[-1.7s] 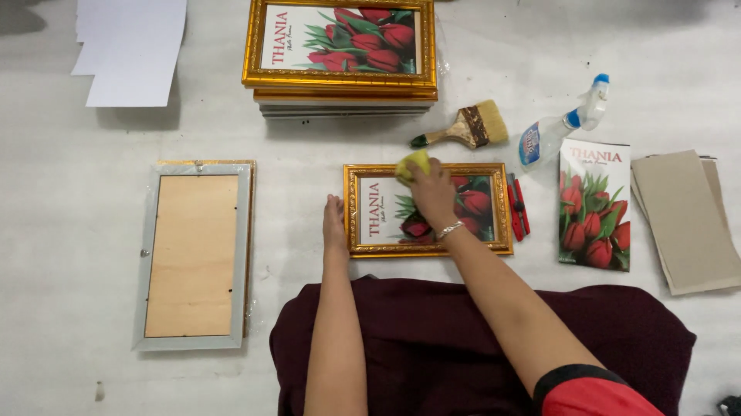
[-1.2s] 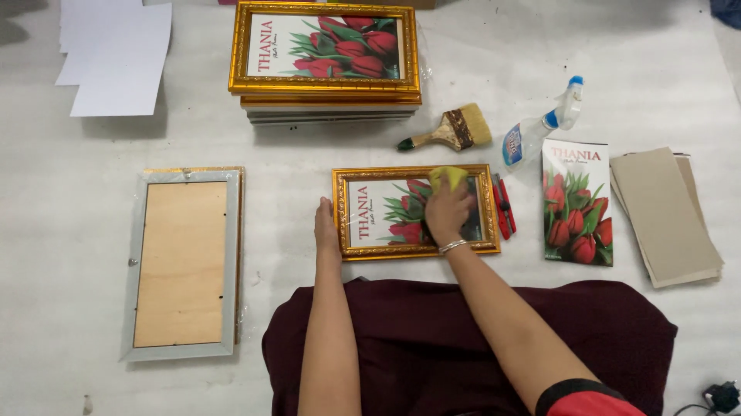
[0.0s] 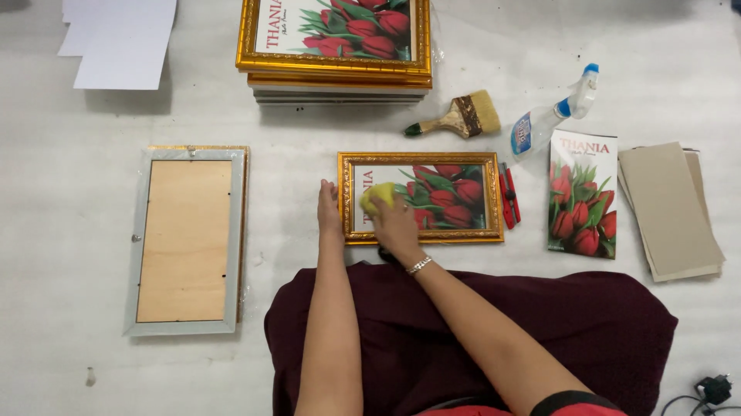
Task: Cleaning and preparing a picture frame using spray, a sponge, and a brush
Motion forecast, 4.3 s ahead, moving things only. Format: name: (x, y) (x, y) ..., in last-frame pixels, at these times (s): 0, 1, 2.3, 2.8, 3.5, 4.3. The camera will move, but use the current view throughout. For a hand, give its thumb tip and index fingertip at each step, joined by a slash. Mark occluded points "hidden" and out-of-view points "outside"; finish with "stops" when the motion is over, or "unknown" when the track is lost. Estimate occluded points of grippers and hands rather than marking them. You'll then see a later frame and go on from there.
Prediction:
yellow cleaning cloth with black trim: (379, 199) (371, 226) (465, 180) (452, 170) (414, 206) (377, 226)
right hand: (375, 218)/(372, 199) (384, 241)/(371, 231) (465, 200)/(461, 180) (454, 182)/(444, 167) (413, 219)/(405, 210) (383, 240)/(376, 234)

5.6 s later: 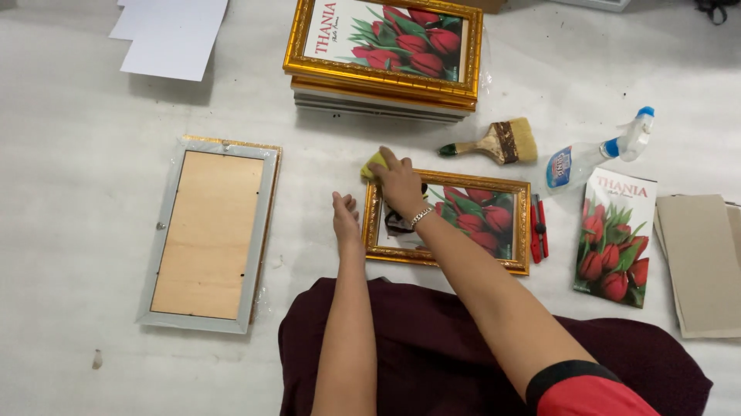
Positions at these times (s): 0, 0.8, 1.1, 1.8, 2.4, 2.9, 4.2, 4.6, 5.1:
yellow cleaning cloth with black trim: (375, 166) (378, 177) (434, 176) (378, 213) (505, 208) (372, 232) (430, 222) (422, 189) (392, 200)
left hand: (335, 191)/(351, 197) (335, 191)/(351, 193) (351, 189)/(357, 196) stops
right hand: (374, 176)/(372, 167) (377, 187)/(373, 175) (429, 187)/(428, 173) (370, 232)/(362, 215) (494, 223)/(496, 203) (374, 251)/(367, 239) (433, 234)/(426, 231) (415, 203)/(413, 190) (390, 220)/(385, 206)

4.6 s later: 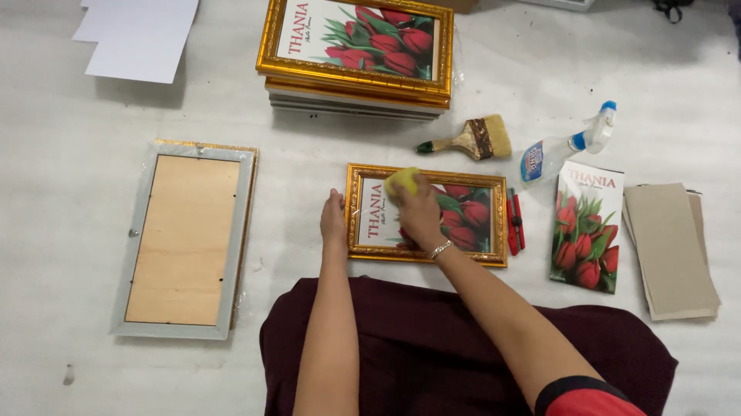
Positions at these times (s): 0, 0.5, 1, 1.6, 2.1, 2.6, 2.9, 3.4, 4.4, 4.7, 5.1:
yellow cleaning cloth with black trim: (403, 184) (373, 196) (359, 229) (358, 162) (501, 182) (356, 193) (449, 208) (374, 213) (376, 234) (371, 240) (479, 226)
left hand: (334, 188)/(341, 195) (332, 187)/(341, 194) (321, 183)/(338, 192) stops
right hand: (397, 198)/(395, 185) (372, 216)/(367, 202) (359, 250)/(349, 237) (354, 176)/(351, 166) (494, 190)/(500, 177) (352, 214)/(346, 194) (446, 228)/(442, 206) (376, 233)/(368, 210) (386, 249)/(374, 237) (387, 256)/(370, 245) (494, 238)/(482, 230)

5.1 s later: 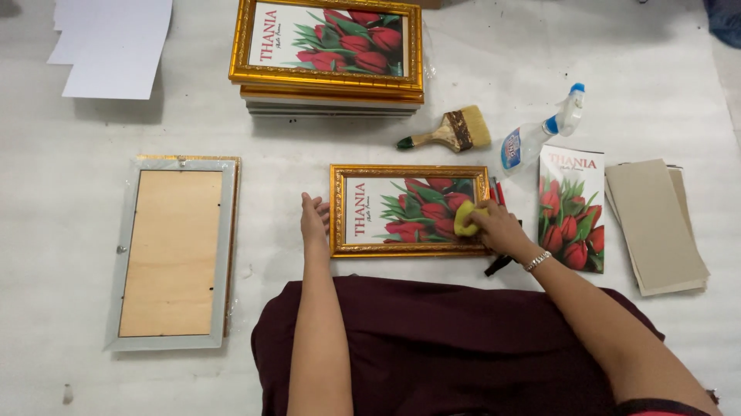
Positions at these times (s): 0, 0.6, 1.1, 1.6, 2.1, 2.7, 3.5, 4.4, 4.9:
gold picture frame with tulip print: (411, 211) (412, 211) (414, 208) (412, 207) (412, 206) (414, 208) (408, 209) (416, 214) (444, 177)
yellow cleaning cloth with black trim: (467, 218) (428, 233) (438, 167) (373, 197) (340, 224) (336, 163) (531, 195) (546, 207) (546, 207)
left hand: (303, 191)/(321, 198) (306, 191)/(322, 198) (309, 189)/(324, 197) (309, 185)/(324, 193) (309, 185)/(323, 192) (298, 188)/(323, 194) (320, 199)/(319, 206) (339, 200)/(338, 200) (340, 193)/(344, 189)
right hand: (482, 230)/(470, 223) (438, 252)/(423, 241) (435, 183)/(431, 165) (380, 212)/(374, 205) (356, 246)/(343, 236) (343, 181)/(334, 172) (515, 198)/(522, 180) (478, 200)/(487, 187) (529, 175)/(533, 162)

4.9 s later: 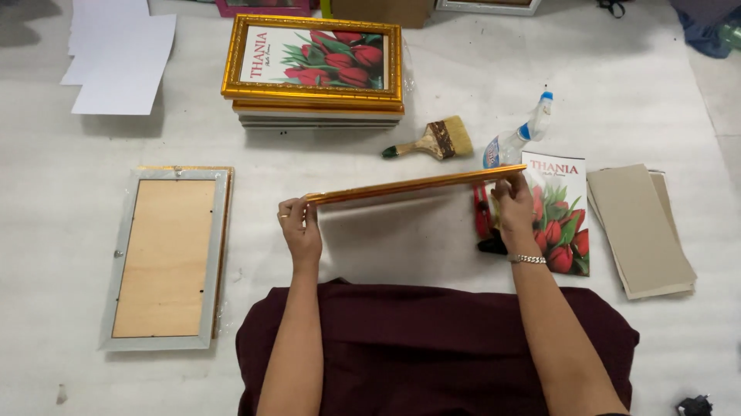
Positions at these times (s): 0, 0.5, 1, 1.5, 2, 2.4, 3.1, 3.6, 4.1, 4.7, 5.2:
gold picture frame with tulip print: (415, 186) (392, 200) (394, 216) (396, 215) (394, 215) (391, 216) (401, 218) (396, 216) stops
wooden paintbrush with green tip: (433, 140) (433, 140) (433, 140) (433, 140) (443, 143) (474, 198) (480, 202) (474, 216) (485, 235) (337, 233) (346, 238)
left hand: (313, 201)/(317, 197) (291, 210)/(298, 204) (324, 235)/(312, 233) (326, 223)/(301, 216) (333, 219)/(302, 215) (331, 222)/(303, 214) (321, 238)/(293, 226) (322, 238)/(313, 234) (318, 234)/(315, 236) (287, 224)/(291, 230) (299, 219)/(285, 222)
right hand: (500, 183)/(504, 171) (488, 199)/(482, 199) (470, 228)/(475, 232) (428, 173)/(425, 164) (428, 155)/(419, 149) (463, 200)/(470, 214) (459, 203)/(464, 203) (461, 216)/(460, 207) (483, 250)/(478, 237) (335, 247)/(326, 229) (335, 234)/(340, 229)

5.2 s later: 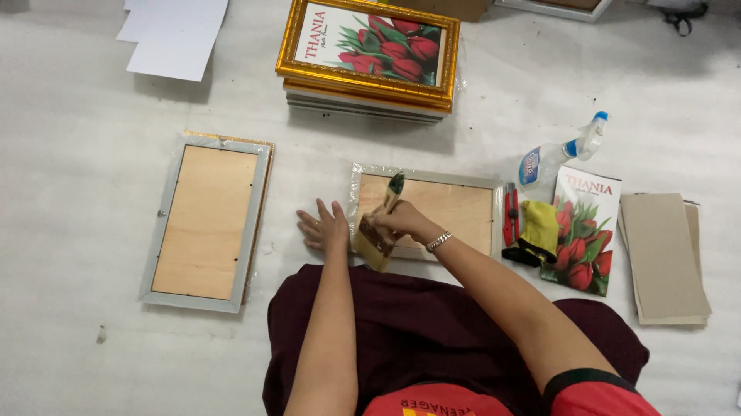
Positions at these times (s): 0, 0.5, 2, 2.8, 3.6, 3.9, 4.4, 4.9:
wooden paintbrush with green tip: (379, 226) (378, 217) (389, 181) (508, 203) (456, 232) (513, 235) (487, 183) (481, 165)
left hand: (332, 201)/(317, 201) (339, 204)/(316, 198) (347, 208)/(341, 205) (334, 196)/(340, 200) (330, 194)/(323, 198) (333, 197)/(324, 199) (341, 196)/(326, 198) (335, 200)/(326, 198)
right hand: (369, 221)/(373, 216) (368, 211)/(372, 210) (386, 189)/(387, 171) (501, 204)/(504, 201) (442, 235)/(444, 221) (528, 234)/(518, 224) (483, 189)/(485, 175) (471, 171)/(476, 157)

